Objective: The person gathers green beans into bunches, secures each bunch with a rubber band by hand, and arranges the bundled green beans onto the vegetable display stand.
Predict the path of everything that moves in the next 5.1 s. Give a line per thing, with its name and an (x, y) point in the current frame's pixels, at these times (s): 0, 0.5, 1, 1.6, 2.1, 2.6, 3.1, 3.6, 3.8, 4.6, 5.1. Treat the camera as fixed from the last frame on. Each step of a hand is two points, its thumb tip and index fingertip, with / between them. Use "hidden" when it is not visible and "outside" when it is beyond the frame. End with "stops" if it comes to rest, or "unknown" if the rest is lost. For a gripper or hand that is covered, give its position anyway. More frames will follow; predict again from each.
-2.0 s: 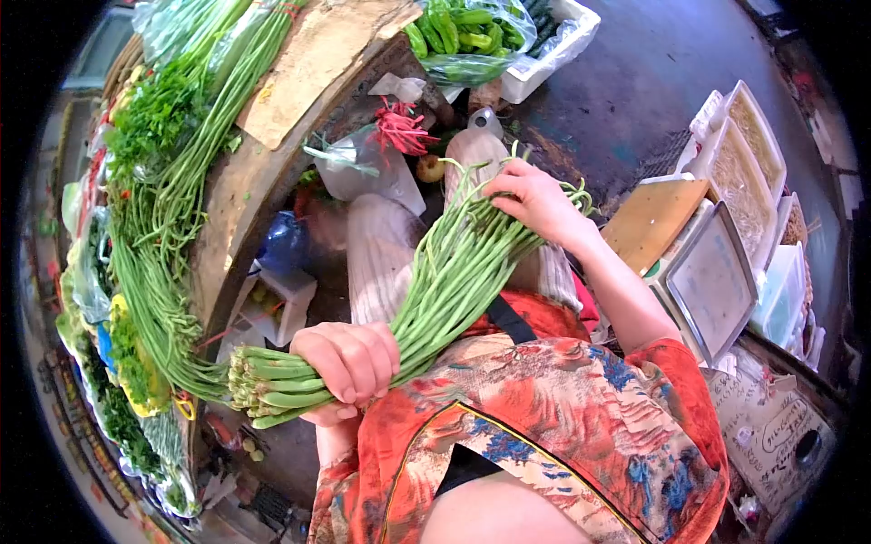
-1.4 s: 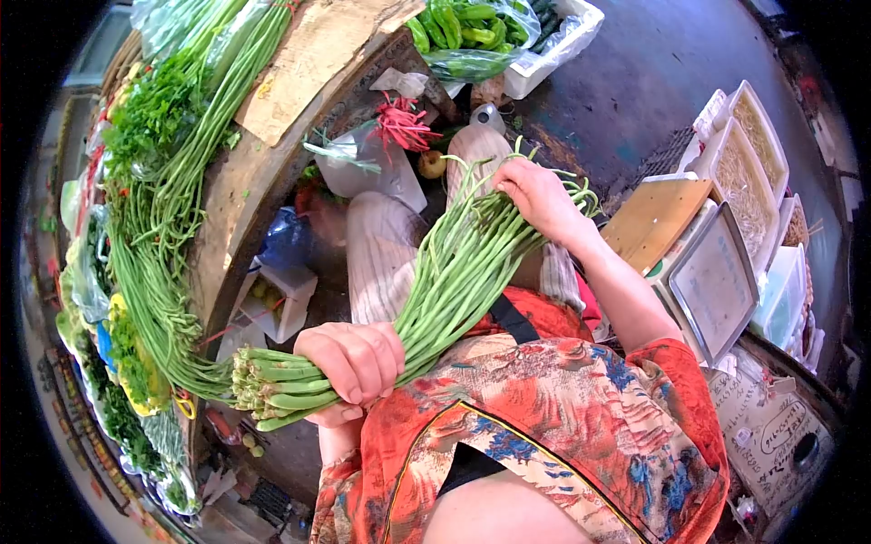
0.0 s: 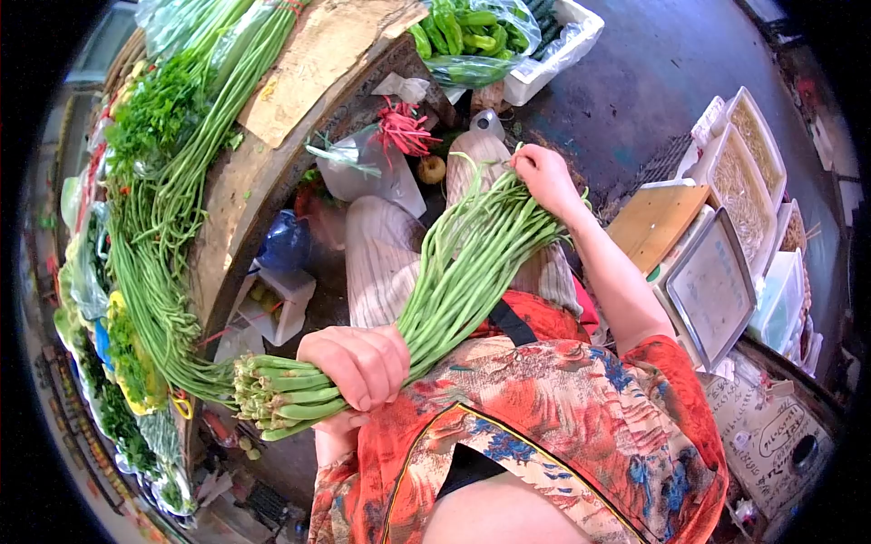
bunch of long green beans: (430, 317) (435, 317) (437, 315) (442, 311) (442, 311) (446, 307) (454, 305) stops
left hand: (372, 423)/(364, 404) (375, 424)/(369, 407) (377, 418)/(367, 400) (376, 412)/(368, 390) (378, 413)/(371, 389) (378, 407)/(367, 387) (383, 408)/(375, 386) (353, 373)/(334, 340) (356, 371)/(337, 339) (368, 384)/(351, 353) (370, 384)/(354, 352)
right hand: (520, 160)/(517, 160) (506, 160)/(503, 155) (508, 157)/(509, 152) (548, 135)/(540, 131) (541, 159)/(537, 155) (546, 168)/(544, 168) (542, 154)/(546, 155) (626, 194)/(624, 196) (600, 233)/(592, 231) (574, 251)/(569, 247) (594, 233)/(587, 235)

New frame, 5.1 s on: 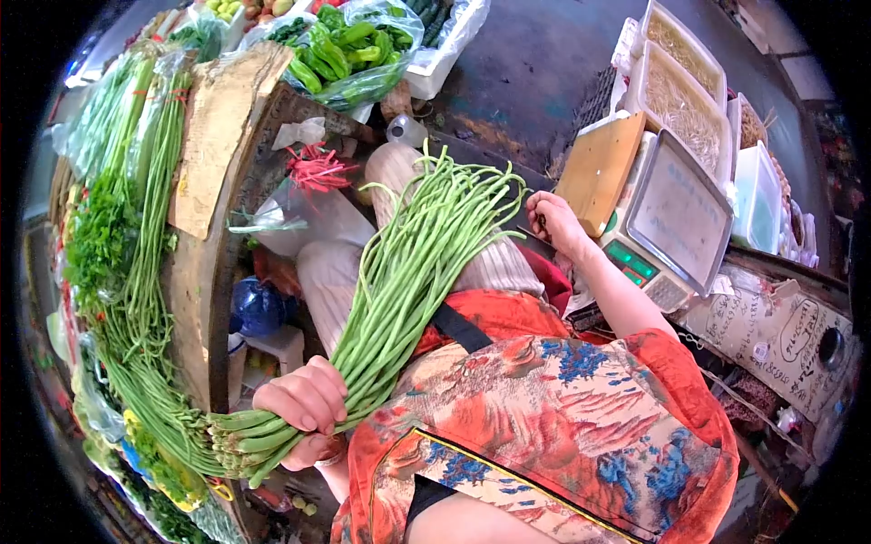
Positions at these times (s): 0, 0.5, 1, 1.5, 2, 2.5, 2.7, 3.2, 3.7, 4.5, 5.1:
bunch of long green beans: (377, 343) (377, 341) (378, 341) (380, 341) (379, 342) (379, 342) (380, 341) (381, 341) (364, 343) (349, 373) (338, 386)
left hand: (331, 440)/(303, 419) (334, 443)/(310, 425) (334, 443)/(311, 424) (339, 444)/(316, 425) (340, 445)/(319, 428) (339, 444)/(317, 426) (343, 447)/(322, 428) (343, 446)/(321, 432) (340, 453)/(322, 431) (333, 483)/(319, 449) (338, 466)/(326, 454)
right hand: (533, 204)/(527, 208) (524, 191)/(518, 191) (531, 212)/(524, 211) (539, 181)/(529, 181) (532, 206)/(524, 203) (538, 204)/(529, 200) (528, 198)/(516, 193) (531, 184)/(526, 190) (525, 117)/(515, 116) (385, 135)/(375, 133) (434, 172)/(428, 175)

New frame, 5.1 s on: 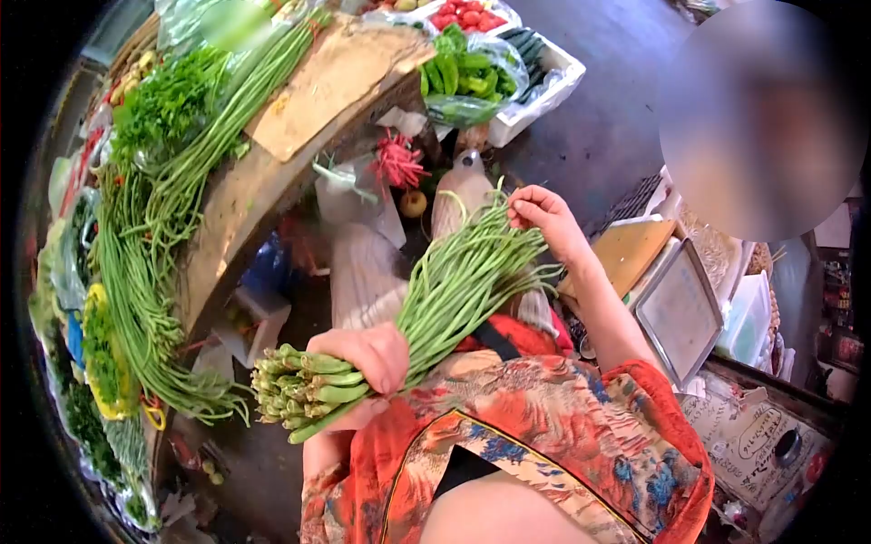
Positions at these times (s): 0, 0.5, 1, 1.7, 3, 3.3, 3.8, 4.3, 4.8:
bunch of long green beans: (430, 324) (440, 322) (447, 320) (454, 314) (460, 309) (460, 308) (465, 310) (459, 313) (471, 305)
left hand: (389, 407)/(381, 391) (401, 405)/(397, 382) (408, 430)/(403, 390) (399, 428)/(406, 392) (416, 418)/(412, 385) (412, 400)/(411, 379) (419, 401)/(419, 378) (421, 404)/(419, 384) (420, 395)/(417, 380)
right hand: (518, 202)/(511, 203) (499, 228)/(495, 223) (488, 244)/(491, 240) (471, 244)/(478, 243) (534, 199)/(543, 201) (553, 210)/(561, 213) (560, 188)/(557, 185) (499, 195)/(499, 188) (545, 204)/(547, 199)

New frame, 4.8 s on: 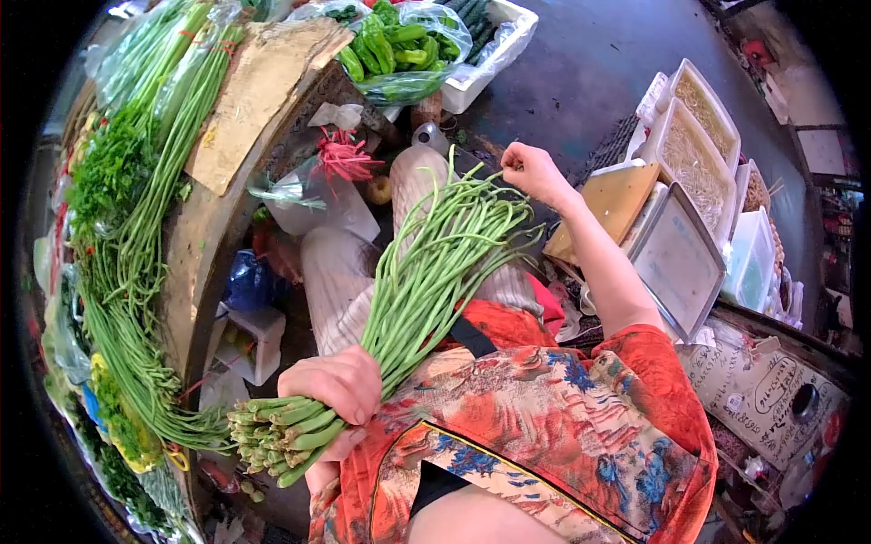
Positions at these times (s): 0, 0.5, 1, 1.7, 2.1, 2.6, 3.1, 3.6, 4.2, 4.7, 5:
bunch of long green beans: (406, 326) (384, 336) (385, 333) (382, 339) (392, 334) (381, 336) (377, 340) (368, 329) (356, 291) (418, 310) (368, 300)
single long green bean: hidden hidden hidden (444, 191) (517, 140) (506, 83) (385, 116) hidden hidden hidden hidden
left hand: (366, 429)/(357, 419) (359, 444)/(357, 418) (363, 432)/(351, 413) (358, 462)/(359, 437) (372, 448)/(361, 426) (370, 441)/(360, 422) (368, 436)/(355, 426) (350, 427)/(335, 409) (280, 344)/(244, 285) (242, 334)/(239, 325) (274, 319)/(264, 308)
right hand: (505, 172)/(508, 165) (513, 188)/(514, 184) (496, 176)/(488, 178) (461, 164)/(467, 179) (546, 124)/(534, 126) (583, 69)/(567, 62) (399, 118)/(401, 109) (472, 142)/(462, 137) (357, 288)/(342, 247) (528, 261)/(494, 237) (516, 271)/(509, 264)

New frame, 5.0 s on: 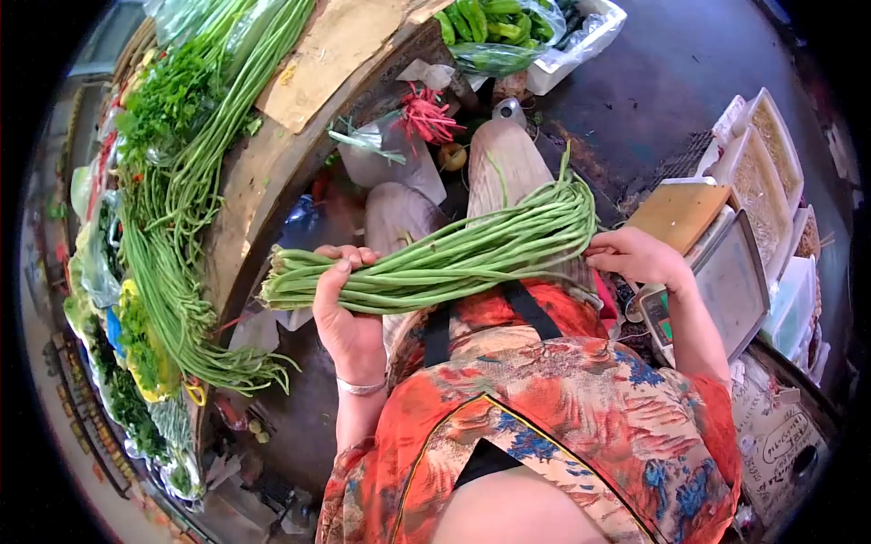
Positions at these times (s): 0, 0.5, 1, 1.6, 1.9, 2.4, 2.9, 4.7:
bunch of long green beans: (449, 262) (434, 270) (426, 278) (443, 267) (459, 264) (438, 246) stops
left hand: (345, 266)/(334, 253) (347, 276)/(335, 256) (347, 274)/(335, 255) (349, 270)/(338, 254) (349, 269)/(335, 251) (273, 278)/(268, 269) (272, 279)/(265, 269) (269, 284)/(263, 272)
right hand: (591, 262)/(584, 254) (476, 237)/(469, 228) (442, 253)/(436, 243) (466, 201)/(456, 197) (514, 146)/(502, 143) (605, 125)/(611, 131) (610, 168)/(609, 163) (591, 182)/(590, 174)

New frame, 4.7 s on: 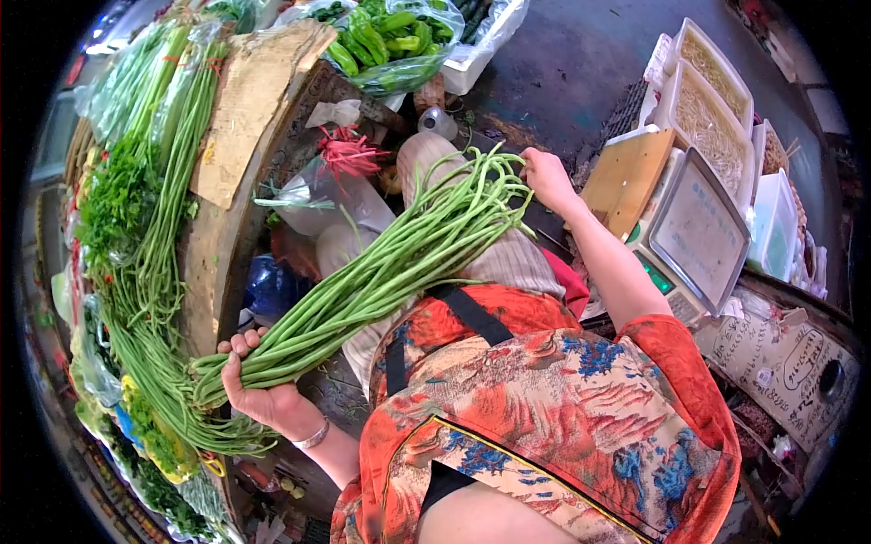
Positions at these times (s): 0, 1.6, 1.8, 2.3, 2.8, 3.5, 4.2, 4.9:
right hand: (523, 169)/(520, 161) (502, 272)/(495, 265) (486, 286)/(481, 272) (514, 264)/(510, 256) (555, 204)/(552, 205) (535, 187)/(534, 189) (540, 192)/(534, 190) (524, 194)/(521, 197)

